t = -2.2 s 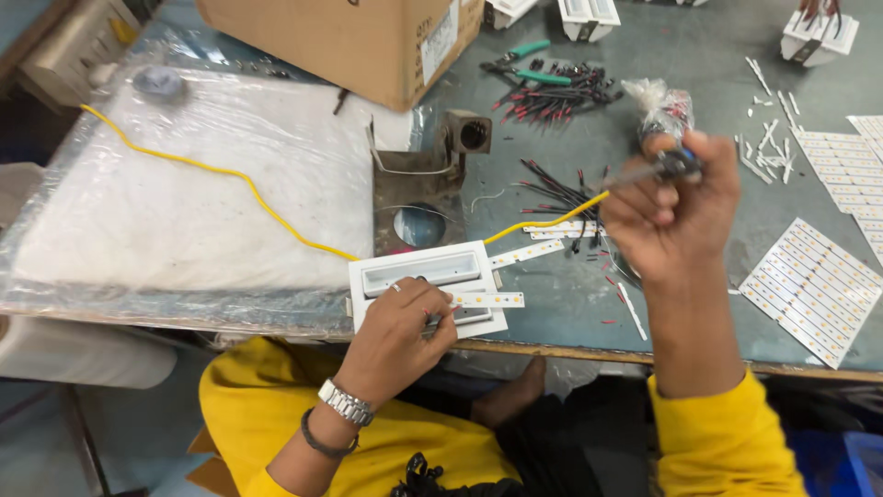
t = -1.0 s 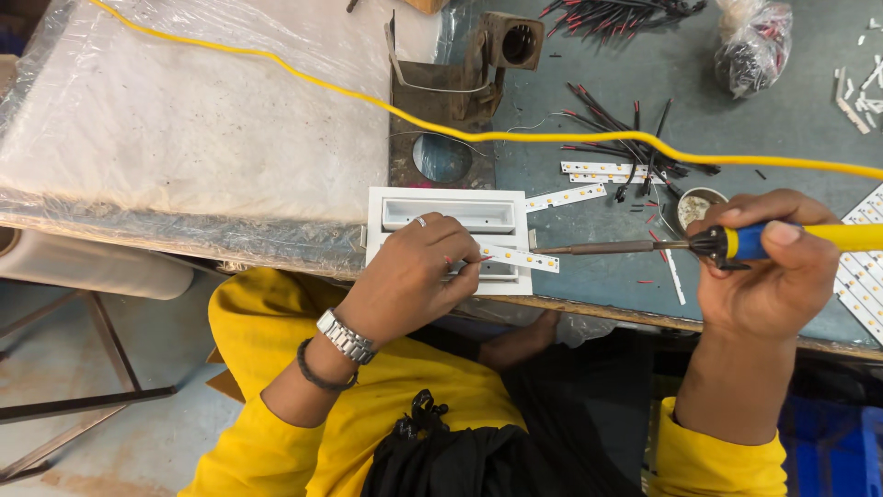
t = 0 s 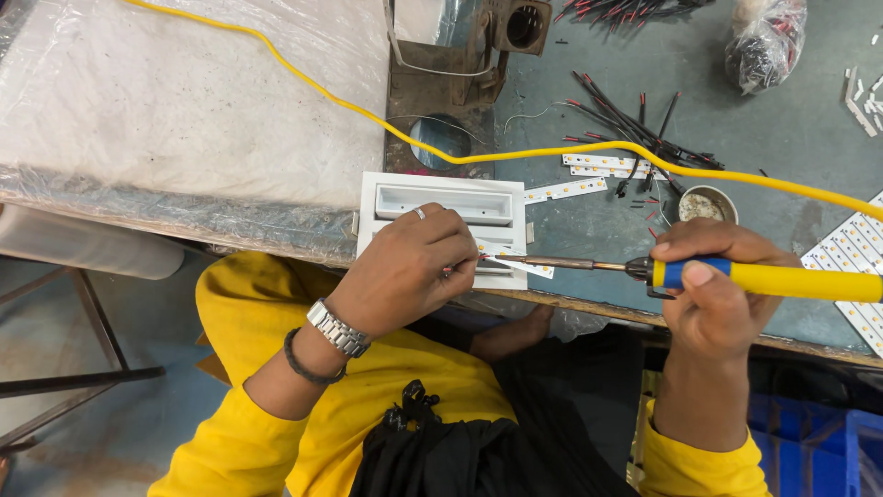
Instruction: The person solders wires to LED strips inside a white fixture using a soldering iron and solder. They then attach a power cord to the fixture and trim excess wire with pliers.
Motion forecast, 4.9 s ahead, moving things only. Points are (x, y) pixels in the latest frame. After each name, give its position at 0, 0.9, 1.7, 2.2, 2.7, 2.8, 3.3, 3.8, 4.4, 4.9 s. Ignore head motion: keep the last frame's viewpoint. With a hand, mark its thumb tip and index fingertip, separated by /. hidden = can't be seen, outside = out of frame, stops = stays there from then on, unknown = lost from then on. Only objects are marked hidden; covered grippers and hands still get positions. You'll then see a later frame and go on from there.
yellow and blue soldering iron: (683, 275) (675, 273) (777, 208) (694, 203) (687, 206) (686, 206) (751, 214) (694, 193) (742, 223) (688, 254)
black wire with red tip: hidden hidden hidden (438, 296) (439, 300) (439, 300) (446, 297) (445, 293) (452, 289) (447, 274)
right hand: (700, 275)/(675, 260) (656, 272)/(642, 254) (759, 194)/(737, 191) (670, 191)/(658, 183) (665, 195)/(656, 189) (663, 195)/(654, 189) (759, 207)/(749, 198) (688, 178)/(671, 178) (774, 214)/(736, 214) (695, 250)/(701, 234)

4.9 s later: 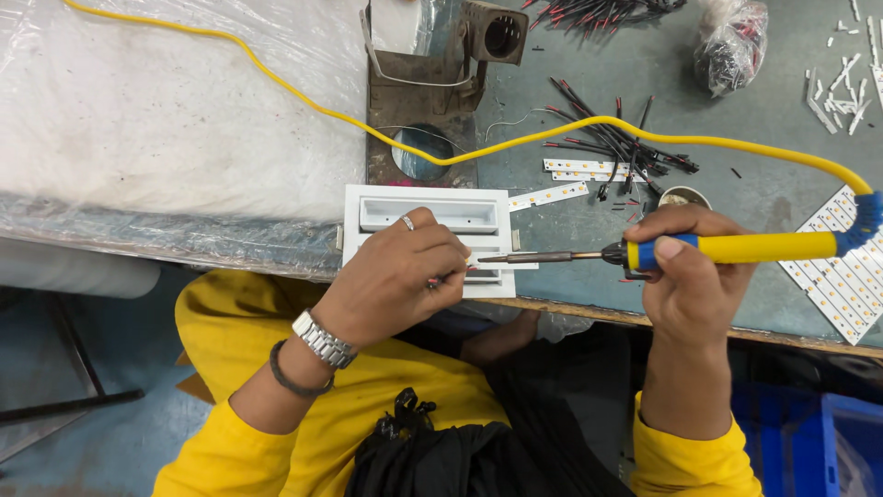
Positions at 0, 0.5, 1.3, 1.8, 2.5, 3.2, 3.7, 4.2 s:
yellow and blue soldering iron: (669, 253) (653, 246) (651, 243) (642, 245) (680, 237) (661, 262) (648, 266) (644, 260)
black wire with red tip: (435, 283) (438, 270) (435, 265) (440, 260) (431, 256) (435, 250) (442, 246) (442, 243)
left hand: (459, 277)/(456, 269) (459, 270)/(456, 265) (459, 271)/(455, 262) (455, 271)/(442, 266) (460, 265)/(450, 262) (461, 253)/(461, 238) stops
right hand: (676, 248)/(680, 233) (656, 241)/(666, 224) (656, 238)/(650, 232) (637, 242)/(645, 232) (697, 235)/(664, 228) (662, 262)/(650, 249) (635, 265)/(620, 250) (632, 258)/(614, 245)

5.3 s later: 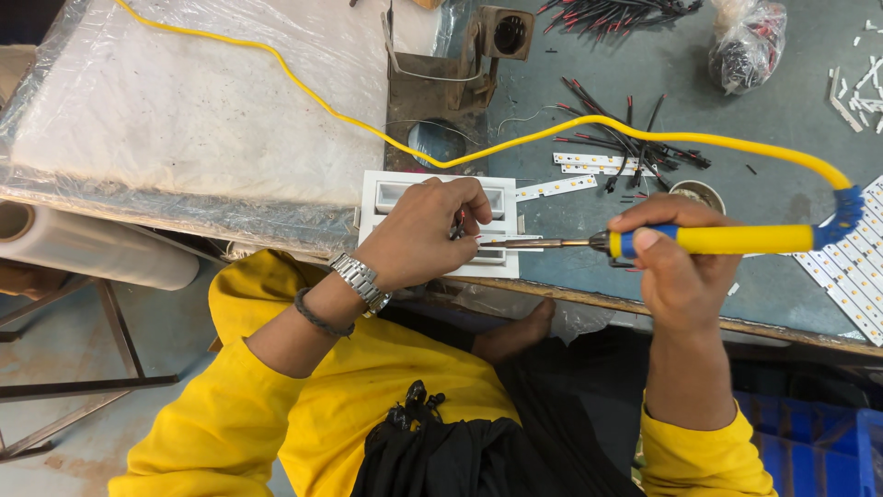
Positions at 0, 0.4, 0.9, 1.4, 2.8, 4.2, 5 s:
yellow and blue soldering iron: (654, 243) (718, 219) (668, 179) (667, 177) (705, 158) (521, 157) (570, 124)
white LED strip: (486, 242) (486, 242) (486, 247) (488, 246) (495, 233) (475, 189) (491, 185)
black wire with red tip: (457, 229) (458, 228) (450, 239) (453, 239) hidden (433, 209) (434, 207)
left hand: (472, 235)/(477, 222) (470, 239)/(476, 222) (469, 249)/(473, 238) (469, 249)/(475, 238) (471, 242)/(460, 237) (477, 167)/(466, 172) (483, 176)/(472, 178)
right hand: (649, 235)/(634, 225) (731, 213)/(703, 214) (656, 166)/(642, 166) (658, 165)/(642, 164) (749, 154)/(693, 134) (471, 218)/(489, 163) (487, 191)/(554, 118)

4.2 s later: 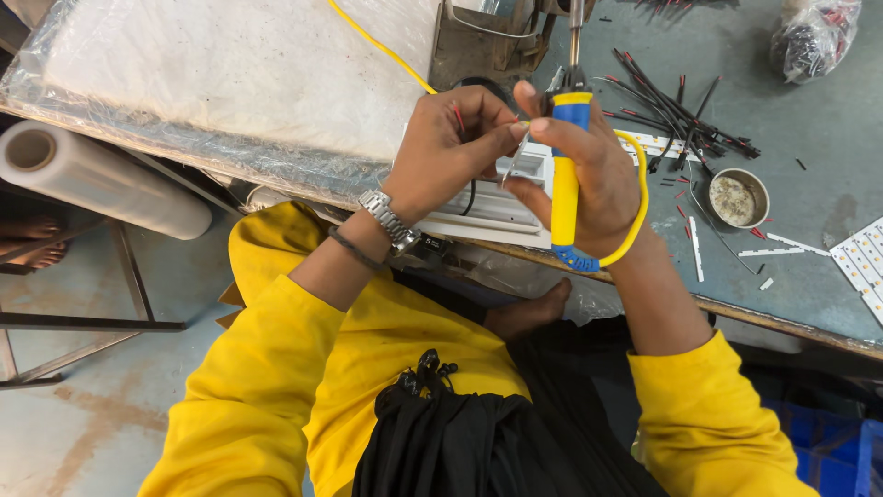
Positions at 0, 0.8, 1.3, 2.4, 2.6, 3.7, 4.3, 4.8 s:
yellow and blue soldering iron: (571, 124) (629, 92) (659, 126) (647, 137) (635, 145) (607, 187) (604, 188) (600, 191)
white LED strip: (516, 155) (533, 151) (545, 165) (516, 219) (515, 218) (501, 230) stops
black wire with red tip: (469, 173) (470, 170) (479, 151) (460, 188) (472, 192) (486, 215) stops
left hand: (520, 132)/(508, 137) (525, 143)/(513, 144) (530, 169)/(520, 163) (514, 208)/(514, 200) (510, 213)/(509, 205) (496, 224)/(489, 215) (494, 225)/(482, 219) (491, 228)/(478, 220)
right hand: (507, 185)/(541, 125) (528, 157)/(615, 83) (544, 184)/(643, 126) (568, 214)/(634, 138) (561, 221)/(620, 150) (529, 238)/(587, 188) (529, 234)/(583, 188) (524, 235)/(577, 187)

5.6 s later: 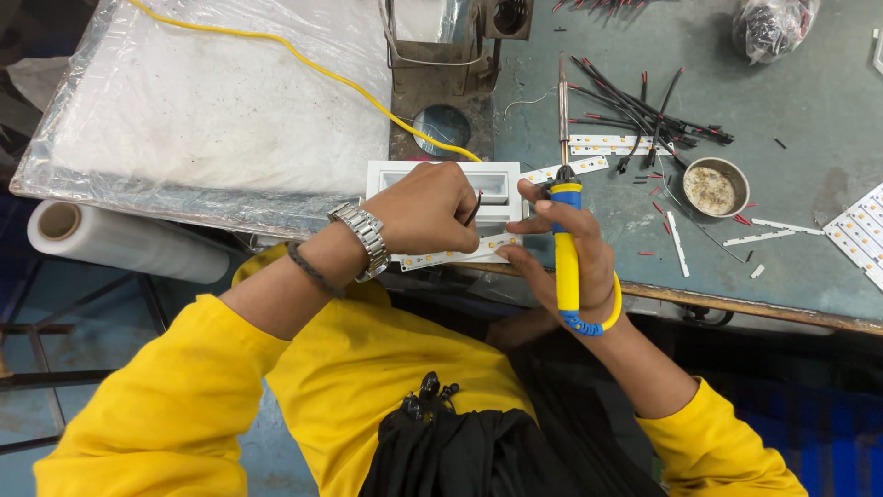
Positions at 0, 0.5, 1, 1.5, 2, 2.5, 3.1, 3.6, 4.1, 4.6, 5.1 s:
yellow and blue soldering iron: (566, 207) (672, 194) (701, 192) (682, 244) (667, 260) (673, 269) (658, 273) (663, 278) (645, 282) (653, 288) (686, 260)
black wire with red tip: (473, 211) (479, 212) (486, 211) (488, 210) (491, 210) (491, 210) (472, 213) (461, 213) hidden hidden hidden
left hand: (465, 242)/(440, 235) (472, 241)/(445, 232) (476, 238)/(447, 228) (475, 239)/(444, 226) (476, 237)/(445, 228) (477, 239)/(446, 226) (474, 243)/(460, 237) (468, 247)/(457, 242) (459, 251)/(446, 245) (451, 248)/(440, 243) (455, 245)/(448, 240)
right hand: (501, 251)/(544, 206) (683, 257)/(697, 200) (781, 217)/(728, 207) (717, 227)/(704, 235) (678, 252)/(676, 251) (688, 262)/(686, 255) (660, 265)/(657, 255) (656, 271)/(650, 260) (623, 273)/(621, 262) (625, 278)/(620, 265) (684, 247)/(666, 237)

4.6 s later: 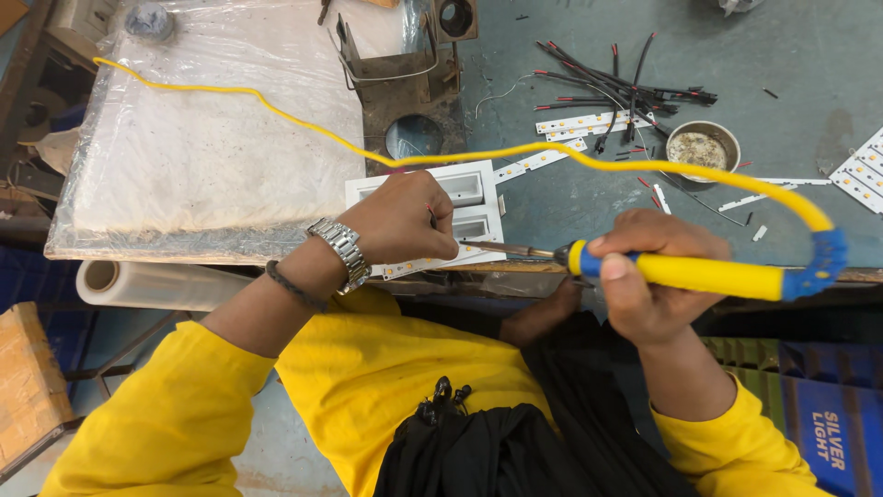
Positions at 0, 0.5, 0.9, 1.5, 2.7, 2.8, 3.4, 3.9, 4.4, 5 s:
yellow and blue soldering iron: (635, 265) (661, 232) (627, 37) (529, 38) stops
white LED strip: (441, 260) (443, 255) (455, 252) (461, 253) (490, 199) (460, 190) (363, 162) (330, 184) stops
black wire with red tip: hidden hidden hidden (479, 216) (405, 228) (402, 235) (431, 246) (439, 191) (468, 252) (487, 253)
black wire with red tip: hidden hidden hidden hidden (476, 187) (469, 177) (420, 169) (404, 177) (385, 187) (385, 187)
left hand: (444, 251)/(433, 247) (447, 247)/(440, 243) (466, 244)/(456, 240) (467, 248)/(471, 235) (405, 218)/(400, 223) (399, 231)/(395, 226) (449, 247)/(452, 214) (440, 196)/(452, 190) (482, 252)/(484, 244) (501, 255)/(498, 246)
right hand: (611, 257)/(608, 244) (665, 217)/(652, 208) (620, 19)/(623, 14) (557, 129)/(562, 74) (564, 180)/(558, 168) (553, 145)/(545, 143) (338, 110)/(341, 89) (489, 136)/(481, 98) (574, 229)/(570, 201) (543, 250)/(536, 229)

